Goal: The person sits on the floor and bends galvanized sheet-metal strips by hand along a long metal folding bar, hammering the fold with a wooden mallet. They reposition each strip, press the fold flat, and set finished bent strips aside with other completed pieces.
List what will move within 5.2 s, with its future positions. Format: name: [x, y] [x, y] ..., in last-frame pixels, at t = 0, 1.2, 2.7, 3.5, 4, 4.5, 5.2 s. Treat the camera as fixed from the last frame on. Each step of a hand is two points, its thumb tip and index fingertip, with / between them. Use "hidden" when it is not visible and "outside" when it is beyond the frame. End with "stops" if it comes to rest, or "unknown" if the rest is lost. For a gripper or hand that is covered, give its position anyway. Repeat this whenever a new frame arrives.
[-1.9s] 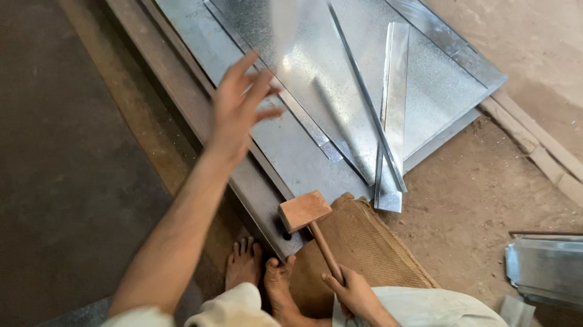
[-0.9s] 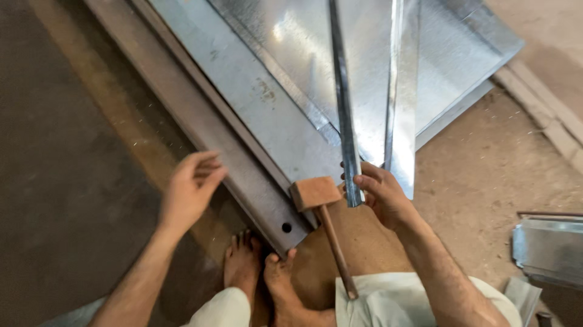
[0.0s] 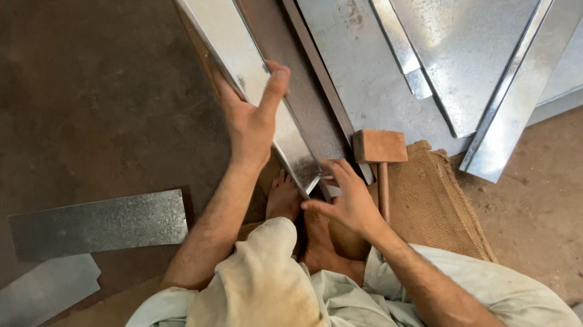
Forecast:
bent galvanized strip with folded edges: [246, 77] [263, 74] outside [246, 66] [252, 98] [276, 114] [424, 88]
left hand: [289, 80]/[243, 48] [297, 81]/[249, 62] [297, 9]/outside [261, 45]/[246, 33] [267, 72]/[280, 65] [286, 90]/[273, 80] [283, 123]/[282, 102]
right hand: [309, 206]/[323, 162] [300, 153]/[311, 126] [294, 140]/[302, 107] [288, 165]/[312, 125] [326, 198]/[325, 167] [337, 183]/[339, 164] [435, 164]/[442, 149]

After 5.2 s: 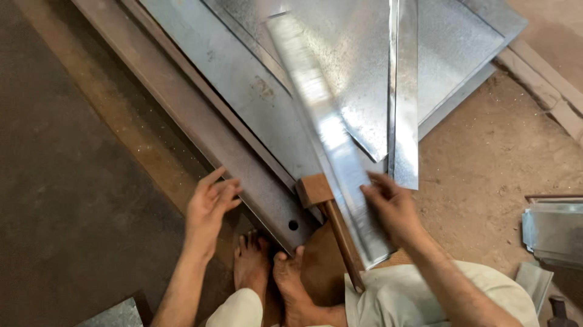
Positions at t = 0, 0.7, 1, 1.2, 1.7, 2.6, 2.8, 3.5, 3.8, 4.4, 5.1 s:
wooden mallet: [325, 205] [325, 205] [325, 205] [325, 205] [325, 205] [325, 205] [325, 205] [325, 205] [325, 205] [321, 200] [320, 175]
bent galvanized strip with folded edges: [328, 136] [374, 86] [366, 90] hidden hidden [372, 97] stops
spangled rectangular galvanized sheet: [111, 316] [111, 316] [111, 316] outside outside [100, 239] [49, 271] [157, 168] [158, 178] [167, 187] [157, 182]
left hand: [225, 193]/[220, 174] [263, 250]/[259, 238] outside/[135, 300] outside/[124, 308] outside/[144, 304] [174, 237]/[122, 238] [154, 238]/[146, 246] [210, 186]/[174, 185] [215, 189]/[162, 188] stops
right hand: [365, 189]/[367, 176] [364, 171]/[380, 151] [371, 165]/[382, 152] unknown

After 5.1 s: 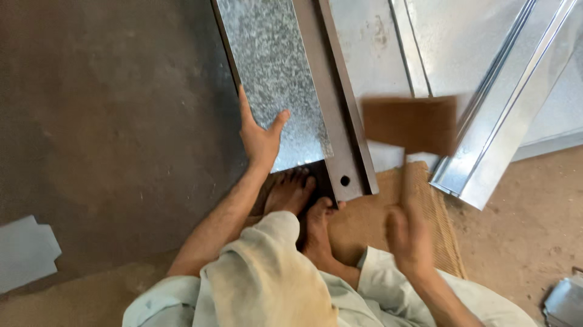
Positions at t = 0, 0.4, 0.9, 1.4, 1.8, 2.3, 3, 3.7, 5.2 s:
wooden mallet: [408, 150] [413, 120] [484, 195] [416, 172] [335, 28] [307, 19] outside hidden outside
spangled rectangular galvanized sheet: [275, 77] [272, 69] [275, 92] [269, 91] [290, 101] [298, 100] [297, 99] [295, 100] [292, 106]
left hand: [287, 114]/[240, 88] [287, 114]/[239, 89] [291, 131]/[241, 108] [288, 142]/[244, 119] [279, 36]/outside [284, 29]/outside [284, 30]/outside [282, 35]/outside [280, 36]/outside
right hand: [400, 208]/[399, 210] [395, 184]/[385, 196] [462, 257]/[433, 269] [401, 243]/[392, 256] [360, 103]/[367, 94] [337, 80]/[344, 73] [381, 4]/outside [495, 16]/outside [376, 78]/[379, 86]

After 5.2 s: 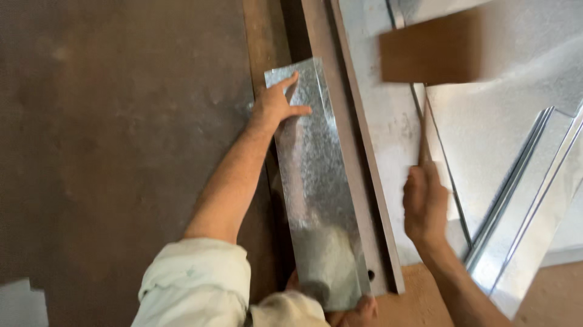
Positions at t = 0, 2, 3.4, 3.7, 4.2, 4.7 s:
wooden mallet: [428, 80] [509, 241] [409, 44] [434, 89] [428, 156] outside
spangled rectangular galvanized sheet: [314, 180] hidden [312, 180] [308, 179] [305, 176] [302, 156]
right hand: [405, 173]/[406, 179] [475, 256]/[439, 258] [373, 120]/[371, 137] [386, 160]/[376, 175] [394, 236]/[393, 240] [531, 321]/[491, 295]

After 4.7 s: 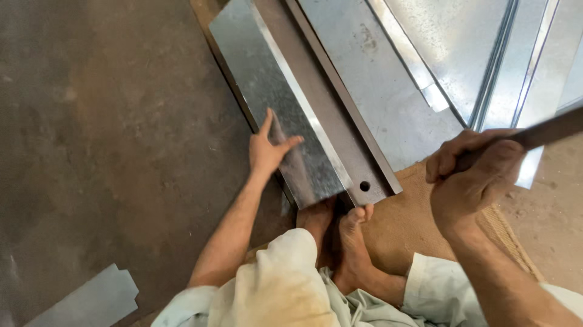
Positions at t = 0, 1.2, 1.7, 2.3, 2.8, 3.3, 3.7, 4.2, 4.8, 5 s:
wooden mallet: [551, 130] hidden hidden [438, 163] [417, 131] [533, 197] [522, 150] [432, 148] [568, 217] [509, 179]
spangled rectangular galvanized sheet: [278, 104] [296, 87] outside [277, 101] [279, 109] [280, 111] [278, 105] [272, 91] [286, 119] [283, 115]
left hand: [299, 142]/[268, 112] [276, 89]/[281, 86] [295, 129]/[270, 116] [302, 137]/[276, 135] [296, 136]/[275, 142] [297, 135]/[264, 134] [297, 134]/[266, 135] [302, 138]/[265, 135] [317, 170]/[281, 165] [308, 164]/[278, 152]
right hand: [485, 160]/[455, 155] [336, 104]/[346, 83] unknown

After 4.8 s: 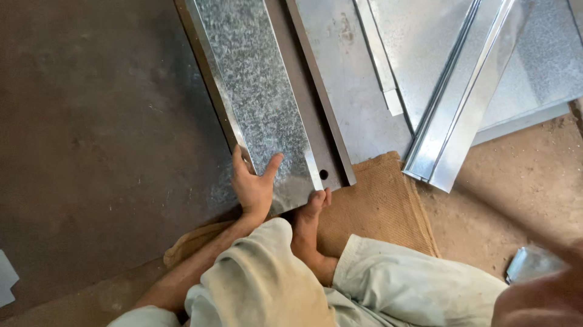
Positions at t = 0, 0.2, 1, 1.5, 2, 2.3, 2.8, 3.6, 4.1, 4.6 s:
wooden mallet: [519, 223] [471, 186] [320, 112] [321, 108] [323, 104] [316, 83] outside outside [403, 7] [445, 112]
spangled rectangular galvanized sheet: [253, 95] [251, 90] [264, 100] [270, 98] [270, 99] [274, 101] [272, 103] [272, 104] [266, 101] [260, 98]
left hand: [279, 156]/[239, 145] [272, 148]/[237, 130] [242, 36]/outside [248, 37]/outside [251, 35]/outside [250, 36]/outside [251, 40]/outside [251, 39]/outside [247, 34]/outside [246, 35]/outside
right hand: [561, 280]/[531, 255] [406, 151]/[399, 148] [336, 166]/[350, 171] [332, 166]/[346, 170] [332, 162]/[345, 166] [331, 138]/[343, 140] [292, 1]/[301, 20] [316, 31]/[315, 45] [339, 99]/[340, 109] [382, 191]/[374, 203]

